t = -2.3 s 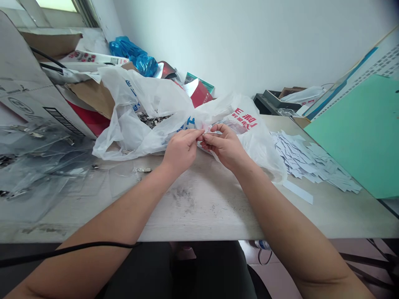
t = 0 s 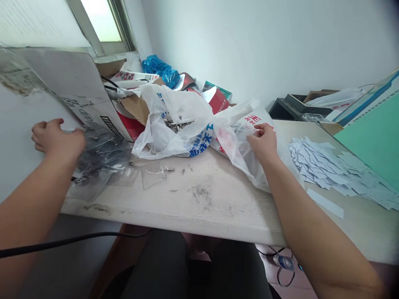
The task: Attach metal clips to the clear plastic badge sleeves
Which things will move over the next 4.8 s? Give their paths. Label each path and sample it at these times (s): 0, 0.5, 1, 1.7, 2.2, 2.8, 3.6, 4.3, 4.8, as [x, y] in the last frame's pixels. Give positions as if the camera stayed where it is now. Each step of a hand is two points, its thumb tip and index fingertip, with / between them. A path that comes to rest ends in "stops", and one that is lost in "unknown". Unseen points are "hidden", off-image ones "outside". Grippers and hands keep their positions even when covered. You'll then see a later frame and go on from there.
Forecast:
clear plastic badge sleeve: [247, 132] [260, 121] [254, 123] [226, 137] [206, 154] [207, 153] [206, 154] [206, 143] [209, 147]
metal badge clip: hidden hidden [171, 119] [170, 122] [204, 147] [214, 143] [231, 135] [219, 144] [214, 147]
left hand: [95, 122]/[88, 120] [177, 131]/[174, 130] [175, 118]/[175, 117] [167, 106]/[165, 114] [210, 137]/[205, 140] [216, 149]/[218, 137] [212, 146]/[211, 143] [214, 145]/[212, 134] [216, 146]/[212, 134]
right hand: [248, 137]/[253, 128] [269, 118]/[270, 118] [271, 115]/[270, 116] [231, 136]/[233, 135] [211, 155]/[215, 154] [215, 141]/[219, 143] [239, 127]/[238, 131] [216, 146]/[210, 141] [215, 148]/[218, 146]

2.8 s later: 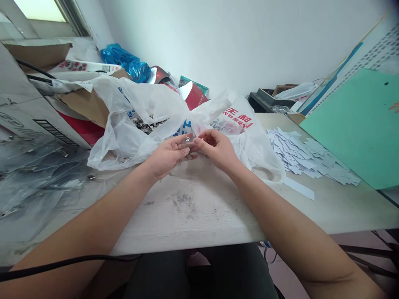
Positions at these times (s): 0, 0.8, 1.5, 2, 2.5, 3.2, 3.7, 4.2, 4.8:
clear plastic badge sleeve: [186, 155] [184, 156] [183, 144] [187, 148] [185, 147] [189, 146] [188, 147] [190, 146] [195, 142]
metal badge clip: [192, 143] [209, 133] [197, 143] [193, 147] [205, 138] [196, 146] [191, 148] [193, 148] [203, 152]
left hand: [194, 150]/[195, 136] [190, 146]/[189, 143] [192, 146]/[189, 133] [193, 146]/[189, 133] [191, 147]/[190, 136] [196, 152]/[198, 137] [198, 152]/[195, 129] [194, 156]/[194, 138] [195, 153]/[196, 135]
right hand: [192, 141]/[198, 142] [216, 123]/[215, 128] [195, 146]/[188, 141] [193, 148]/[197, 146] [203, 140]/[204, 138] [192, 150]/[198, 152] [184, 143]/[194, 149] [186, 142]/[196, 147] [193, 134]/[207, 139]

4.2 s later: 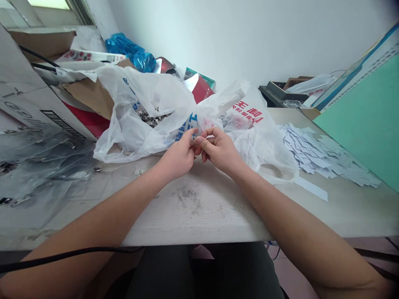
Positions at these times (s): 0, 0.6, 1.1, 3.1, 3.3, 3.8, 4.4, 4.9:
metal badge clip: [200, 142] [210, 147] [206, 145] hidden hidden hidden hidden hidden
clear plastic badge sleeve: hidden hidden hidden [237, 118] [244, 115] [216, 127] [198, 143] [198, 144]
metal badge clip: hidden hidden hidden hidden hidden [161, 105] [202, 131] [204, 136]
left hand: [200, 150]/[200, 132] [201, 147]/[203, 129] [194, 142]/[207, 137] [28, 105]/outside [110, 108]/[109, 107] [161, 105]/[153, 114] [203, 132]/[194, 140] [206, 143]/[200, 144]
right hand: [193, 135]/[202, 141] [200, 127]/[215, 133] [206, 118]/[213, 133] [243, 116]/[247, 105] [257, 101]/[259, 101] [223, 124]/[225, 124] [197, 143]/[208, 139] [198, 140]/[197, 137]

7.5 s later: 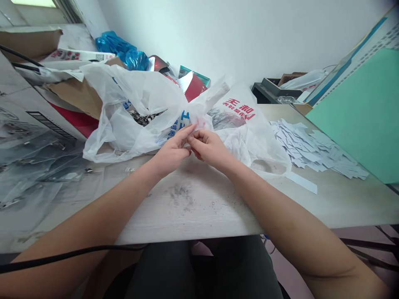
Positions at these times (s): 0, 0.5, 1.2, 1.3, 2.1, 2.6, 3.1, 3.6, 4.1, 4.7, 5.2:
clear plastic badge sleeve: [188, 139] [185, 135] [189, 136] [189, 136] [192, 137] [190, 137] [191, 135] [191, 134] [171, 128] [3, 138] [5, 133]
metal badge clip: [192, 139] [190, 141] [198, 144] [197, 143] [199, 145] [194, 137] [196, 133] [196, 138] [182, 123] outside hidden
left hand: [191, 155]/[200, 126] [192, 143]/[187, 118] [194, 141]/[200, 129] [193, 138]/[200, 132] [192, 144]/[202, 132] [191, 142]/[198, 130] [189, 144]/[199, 130] [185, 146]/[201, 127] [176, 126]/[184, 120] outside [4, 109]/outside
right hand: [185, 139]/[191, 145] [181, 133]/[186, 143] [184, 127]/[192, 140] [184, 126]/[191, 140] [188, 126]/[190, 137] [190, 140]/[187, 134] [189, 138]/[187, 132] [191, 134]/[190, 127] [207, 111]/[202, 118] [219, 128]/[224, 119] [213, 130]/[216, 115]

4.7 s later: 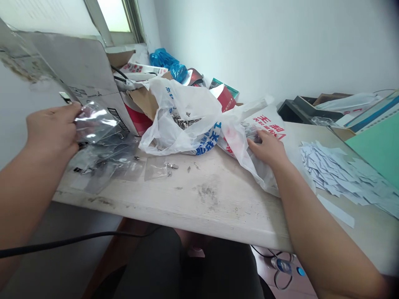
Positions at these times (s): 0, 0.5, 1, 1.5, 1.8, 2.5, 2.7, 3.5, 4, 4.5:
clear plastic badge sleeve: hidden hidden hidden [244, 130] [250, 131] [217, 142] [217, 139] [220, 155] [220, 143] [219, 144]
metal badge clip: hidden hidden hidden hidden hidden hidden [209, 135] [218, 141] [226, 140] [225, 145]
left hand: [89, 111]/[87, 112] [95, 103]/[81, 108] unknown
right hand: [248, 139]/[253, 131] [242, 140]/[246, 126] [244, 138]/[239, 136] [249, 131]/[243, 133] [257, 129]/[256, 132] [215, 156]/[215, 161] [211, 161]/[215, 164] [222, 139]/[223, 142] [230, 134]/[231, 139] [229, 142]/[232, 145]

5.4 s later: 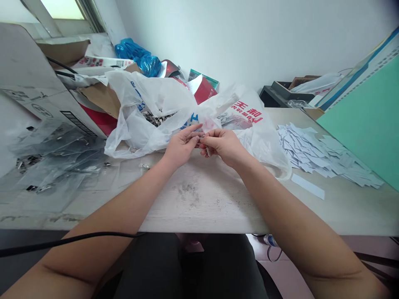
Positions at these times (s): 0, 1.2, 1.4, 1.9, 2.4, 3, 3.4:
clear plastic badge sleeve: [198, 135] [206, 138] [205, 139] [202, 136] stops
metal badge clip: [202, 140] [215, 146] [216, 145] [211, 143] [208, 146] [209, 146] [205, 144]
left hand: [200, 139]/[202, 126] [200, 143]/[210, 131] [200, 144]/[212, 133] [200, 143]/[203, 125] [199, 143]/[203, 124] [201, 145]/[209, 129] [200, 145]/[204, 125]
right hand: [198, 143]/[206, 143] [204, 144]/[211, 140] [205, 142]/[210, 138] [200, 133]/[209, 137] [196, 132]/[214, 131] [198, 126]/[217, 131] [202, 121]/[215, 132]

